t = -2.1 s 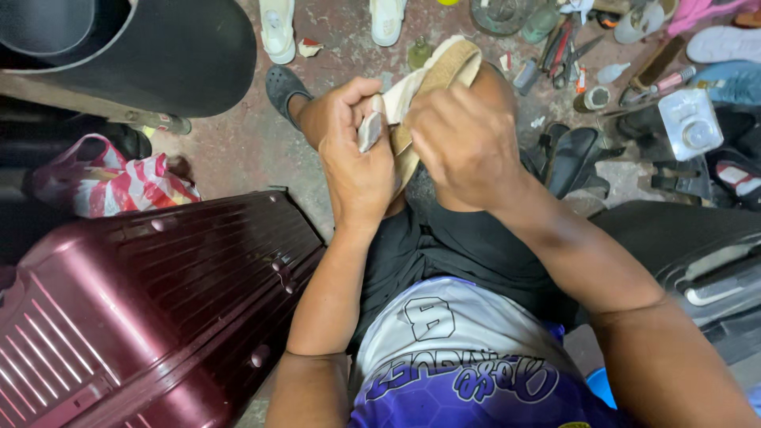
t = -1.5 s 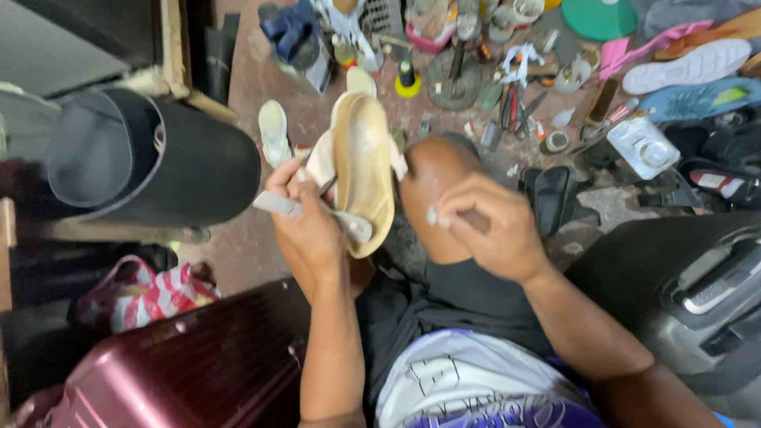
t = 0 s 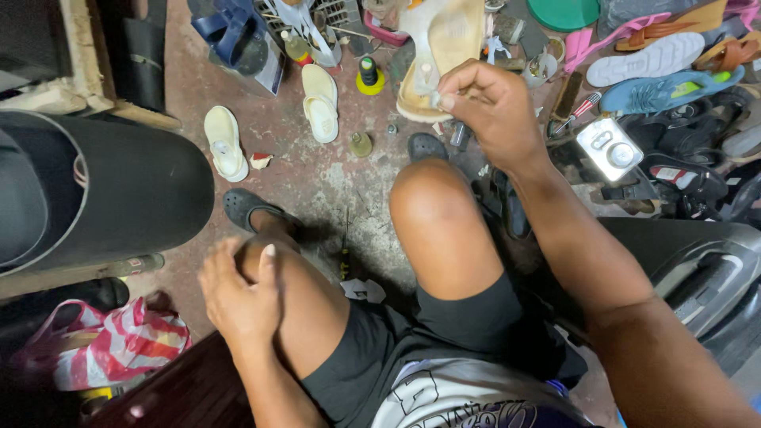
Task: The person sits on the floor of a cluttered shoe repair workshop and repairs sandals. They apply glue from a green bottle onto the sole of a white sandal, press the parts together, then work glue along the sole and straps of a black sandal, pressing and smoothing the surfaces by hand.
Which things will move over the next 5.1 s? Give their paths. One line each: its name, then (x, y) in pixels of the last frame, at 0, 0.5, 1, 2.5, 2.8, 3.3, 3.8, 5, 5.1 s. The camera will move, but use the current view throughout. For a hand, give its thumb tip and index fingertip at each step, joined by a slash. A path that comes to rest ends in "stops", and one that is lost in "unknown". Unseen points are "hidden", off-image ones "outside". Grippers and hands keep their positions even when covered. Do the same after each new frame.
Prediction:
small white cotton wad: (436, 100) hidden hidden hidden hidden hidden hidden (431, 143) (426, 142)
left hand: (266, 248)/(234, 232) (231, 246)/(217, 238) (242, 248)/(231, 240) (268, 279)/(233, 284) (265, 287)/(269, 283) outside (348, 346)/(359, 341) (373, 148)/(346, 119) (375, 147)/(350, 121)

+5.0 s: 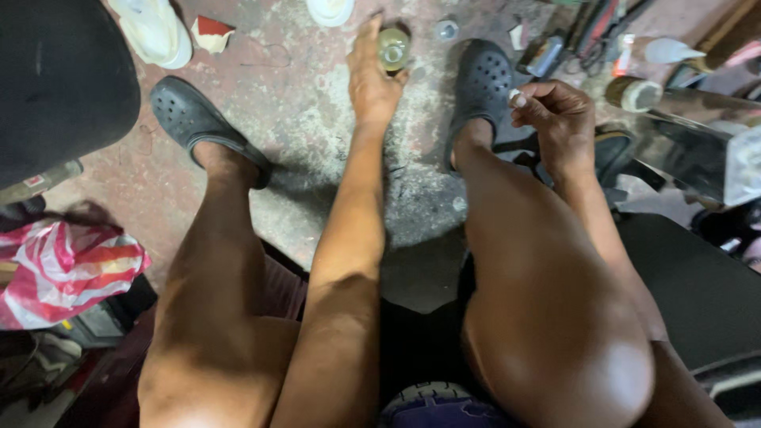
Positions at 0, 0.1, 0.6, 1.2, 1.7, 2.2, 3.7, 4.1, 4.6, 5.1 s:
small white cotton wad: (515, 96) (506, 91) (453, 57) (440, 64) (435, 67) hidden (576, 217) (648, 274) hidden hidden
small green glass bottle: (394, 49) (393, 48) (412, 78) (414, 91) (410, 99) (382, 74) (392, 89) (392, 89) hidden hidden
black sandal with loose straps: hidden hidden hidden hidden hidden hidden (645, 213) (645, 280) (641, 409) outside
left hand: (411, 66)/(377, 3) (413, 63)/(381, 4) (420, 93)/(407, 53) (413, 123)/(402, 89) (409, 133)/(394, 97) (400, 74)/(379, 51) (430, 206)/(426, 204) (446, 217)/(448, 205) outside outside
right hand: (520, 98)/(521, 98) (510, 93)/(511, 92) (461, 60)/(465, 55) (446, 56)/(448, 56) (436, 64)/(435, 68) (538, 82)/(536, 83) (588, 215)/(579, 209) (656, 277)/(659, 275) unknown

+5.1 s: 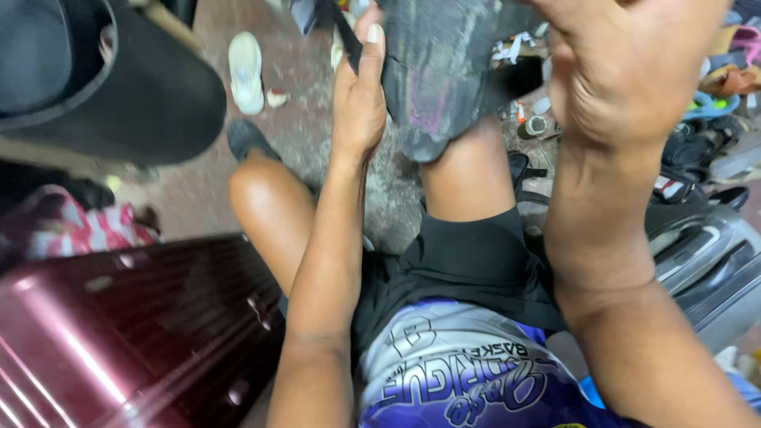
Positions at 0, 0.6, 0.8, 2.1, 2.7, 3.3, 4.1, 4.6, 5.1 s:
small white cotton wad: hidden (394, 98) (383, 102) (366, 87) (357, 108) (397, 84) (391, 92) (388, 96) (400, 106)
black sandal with loose straps: (442, 65) (415, 84) (409, 93) (391, 99) (388, 91) (405, 106) (408, 100) stops
left hand: (374, 37)/(376, 7) (344, 80)/(380, 51) (337, 86)/(379, 59) (324, 77)/(366, 58) (329, 80)/(371, 62) (335, 79)/(377, 60) (345, 77)/(385, 57) stops
right hand: outside (403, 96)/(401, 90) (397, 99)/(396, 96) (375, 86)/(376, 82) (369, 105)/(365, 101) (414, 86)/(407, 85) (403, 63)/(404, 62) (405, 82)/(405, 80) (409, 128)/(407, 126)

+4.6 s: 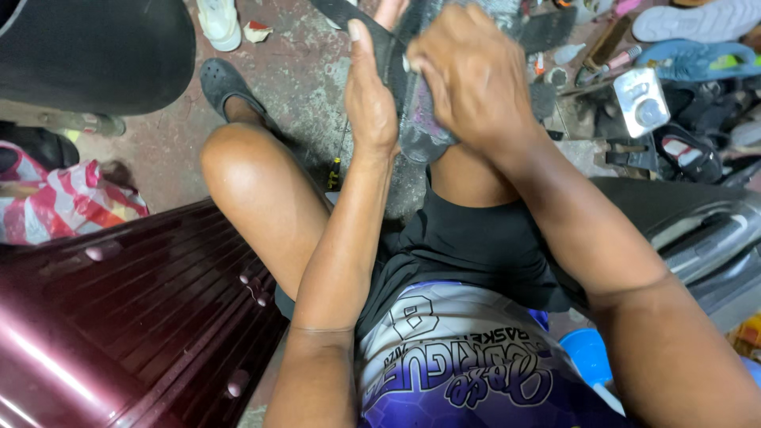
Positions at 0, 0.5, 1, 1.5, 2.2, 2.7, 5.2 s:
small white cotton wad: (408, 63) (423, 78) (437, 93) (443, 91) (464, 53) (441, 47) hidden
black sandal with loose straps: (428, 59) (431, 63) (465, 48) (472, 39) (465, 65) (462, 79) (480, 100)
left hand: (353, 32)/outside (354, 31)/(401, 3) outside unknown
right hand: (432, 45)/(432, 42) (434, 110)/(431, 107) (447, 93)/(451, 89) (446, 93)/(453, 89) (468, 61)/(470, 58) (472, 32)/(470, 32) unknown

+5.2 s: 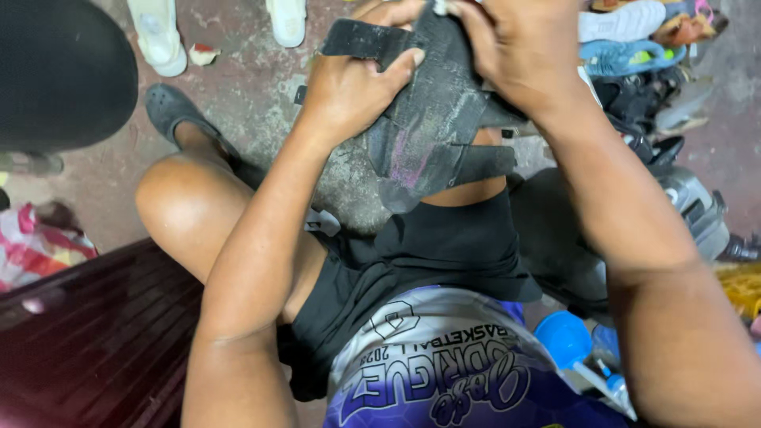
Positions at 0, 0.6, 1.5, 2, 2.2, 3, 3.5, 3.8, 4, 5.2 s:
small white cotton wad: hidden (443, 37) (457, 31) (465, 26) (473, 13) (492, 142) (466, 105) (457, 97) (422, 69) (496, 142)
black sandal with loose straps: (430, 107) (426, 103) (424, 77) (425, 61) (443, 87) (434, 105) (426, 138) (426, 134) (420, 137) (428, 142)
left hand: (415, 53)/(407, 13) (407, 47)/(384, 28) (387, 19)/(370, 19) (357, 64)/outside (393, 83)/outside outside (390, 83)/(419, 68) (393, 83)/(419, 53) (396, 87)/(411, 28) (385, 103)/(400, 37)

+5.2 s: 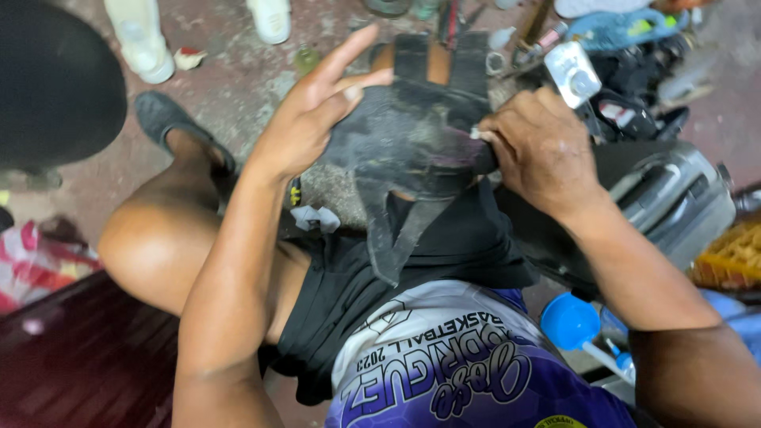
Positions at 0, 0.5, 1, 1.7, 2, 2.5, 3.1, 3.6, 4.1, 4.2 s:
small white cotton wad: (476, 132) (467, 96) (449, 122) (435, 98) (443, 96) (433, 76) (470, 115) (447, 114) (433, 124) (390, 150)
black sandal with loose straps: (407, 137) (400, 137) (389, 156) (391, 156) (390, 152) (371, 129) (371, 125) (371, 128) (368, 126) (381, 123)
left hand: (359, 101)/(369, 32) (343, 104)/(352, 35) (345, 129)/(371, 81) (365, 127)/(393, 63) (357, 123)/(383, 55) (338, 78)/(365, 64) (333, 76)/(353, 88) (340, 74)/(366, 69) (343, 72)/(371, 68) (349, 75)/(376, 72)
right hand: (488, 133)/(485, 127) (473, 95)/(476, 91) (460, 127)/(462, 118) (440, 96)/(442, 91) (452, 97)/(456, 94) (447, 82)/(448, 81) (480, 109)/(481, 109) (460, 111)/(462, 109) (442, 126)/(437, 122) (415, 158)/(402, 143)

